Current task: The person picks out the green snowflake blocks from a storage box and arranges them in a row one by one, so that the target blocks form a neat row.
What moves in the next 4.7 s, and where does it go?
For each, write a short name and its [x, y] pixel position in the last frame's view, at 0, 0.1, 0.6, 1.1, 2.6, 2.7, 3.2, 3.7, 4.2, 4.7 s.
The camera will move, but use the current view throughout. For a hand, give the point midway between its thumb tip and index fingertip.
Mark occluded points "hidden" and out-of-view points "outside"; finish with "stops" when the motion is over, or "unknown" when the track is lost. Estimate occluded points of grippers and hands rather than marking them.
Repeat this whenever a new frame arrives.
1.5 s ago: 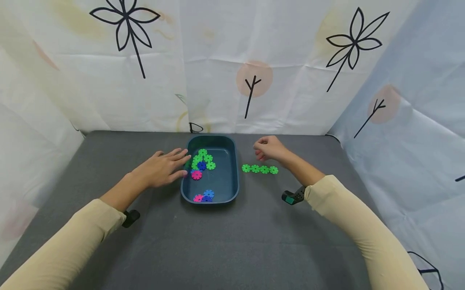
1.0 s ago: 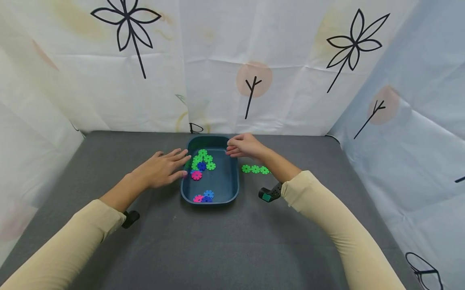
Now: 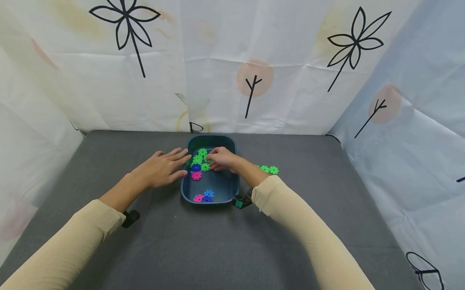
green snowflake block: [206, 168] [204, 168] [200, 170] [195, 172] [193, 168] [193, 169] [198, 169] [223, 170] [259, 160] [277, 166]
right hand: [205, 158] [203, 158] [199, 161] [195, 166] [190, 169] [190, 169] [197, 166] [222, 166] [260, 157] [281, 164]

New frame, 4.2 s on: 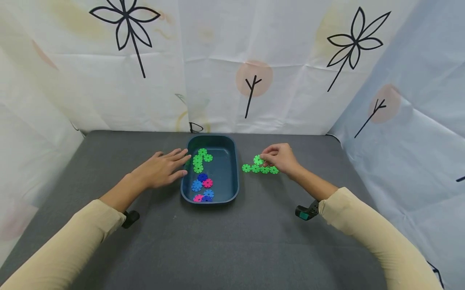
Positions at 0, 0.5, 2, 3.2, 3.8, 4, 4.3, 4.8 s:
green snowflake block: [259, 160] [277, 166] [282, 171] stops
right hand: [260, 157] [280, 164] [274, 145] [200, 161] [190, 168] [188, 169] [187, 169] [194, 171]

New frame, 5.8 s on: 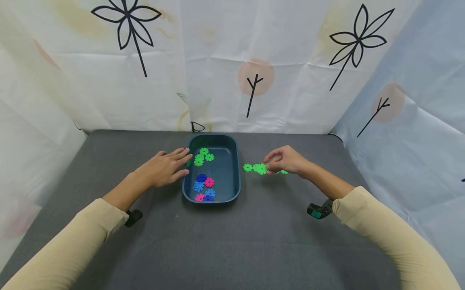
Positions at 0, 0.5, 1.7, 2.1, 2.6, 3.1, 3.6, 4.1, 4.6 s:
green snowflake block: [262, 169] [288, 169] [293, 171] stops
right hand: [265, 165] [292, 167] [297, 164] [278, 149] [237, 135] [210, 148] [199, 158] [191, 162] [189, 163]

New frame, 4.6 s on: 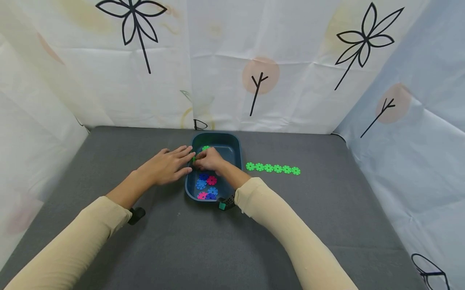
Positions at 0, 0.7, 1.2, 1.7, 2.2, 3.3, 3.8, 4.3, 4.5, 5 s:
green snowflake block: [194, 160] [202, 160] [208, 169] [208, 169] [200, 168] [194, 166] [197, 166] [209, 160] [224, 156] [269, 154]
right hand: [192, 162] [204, 159] [220, 162] [213, 163] [203, 165] [192, 166] [197, 164] [211, 159] [227, 155] [271, 155]

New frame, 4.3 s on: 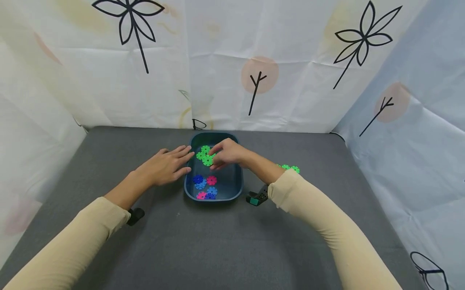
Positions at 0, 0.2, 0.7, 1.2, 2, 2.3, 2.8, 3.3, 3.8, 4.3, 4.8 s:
green snowflake block: [208, 160] [223, 156] [268, 154] [293, 165] [304, 170] stops
right hand: [210, 159] [225, 155] [270, 154] [297, 162] [309, 170] [308, 170] [290, 140] [250, 131] [217, 143] [208, 149] [203, 155]

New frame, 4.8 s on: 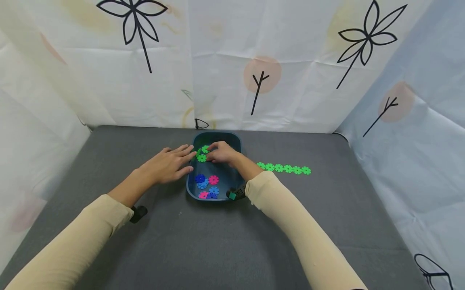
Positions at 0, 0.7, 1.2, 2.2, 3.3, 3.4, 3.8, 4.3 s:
green snowflake block: [199, 152] [203, 154] [203, 153] [209, 150] [289, 159] [293, 162] [310, 166] [316, 170]
right hand: [205, 154] [196, 159] [196, 158] [211, 147] [293, 156] [297, 158] [313, 163] [319, 168]

